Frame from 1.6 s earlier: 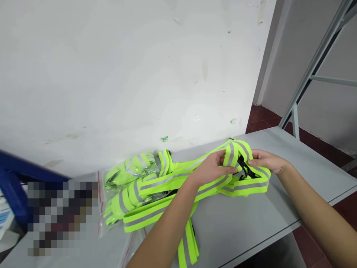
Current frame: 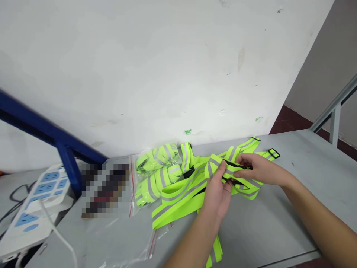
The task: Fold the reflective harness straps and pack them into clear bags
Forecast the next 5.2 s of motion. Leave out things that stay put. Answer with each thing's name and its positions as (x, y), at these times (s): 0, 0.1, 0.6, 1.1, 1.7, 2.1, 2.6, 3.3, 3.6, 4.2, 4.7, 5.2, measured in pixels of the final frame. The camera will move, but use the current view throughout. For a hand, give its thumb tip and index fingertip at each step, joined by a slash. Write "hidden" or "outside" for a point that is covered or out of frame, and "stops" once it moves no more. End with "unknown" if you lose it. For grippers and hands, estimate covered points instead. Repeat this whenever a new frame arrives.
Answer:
neon yellow reflective harness: (229, 172) (230, 172) (230, 170) (227, 171) (223, 165) (222, 166) (219, 167) (221, 166) (219, 168) (218, 170) (220, 169) (227, 163)
left hand: (227, 160)/(225, 156) (229, 160)/(228, 156) (238, 164)/(232, 158) (237, 164)/(229, 158) (220, 157)/(221, 156) (219, 156)/(222, 156) (215, 158)/(216, 156) (219, 159)/(217, 158) (219, 160)/(217, 159) (224, 161)/(224, 158) (226, 161)/(229, 160) (242, 176)/(232, 176)
right hand: (235, 175)/(239, 170) (236, 176)/(241, 169) (236, 175)/(242, 166) (236, 175)/(239, 160) (231, 169)/(237, 153) (229, 179)/(231, 164) (231, 174)/(237, 171) (242, 160)/(240, 161) (237, 176)/(225, 163) (234, 175)/(220, 161) (236, 174)/(223, 161) (239, 172)/(228, 158)

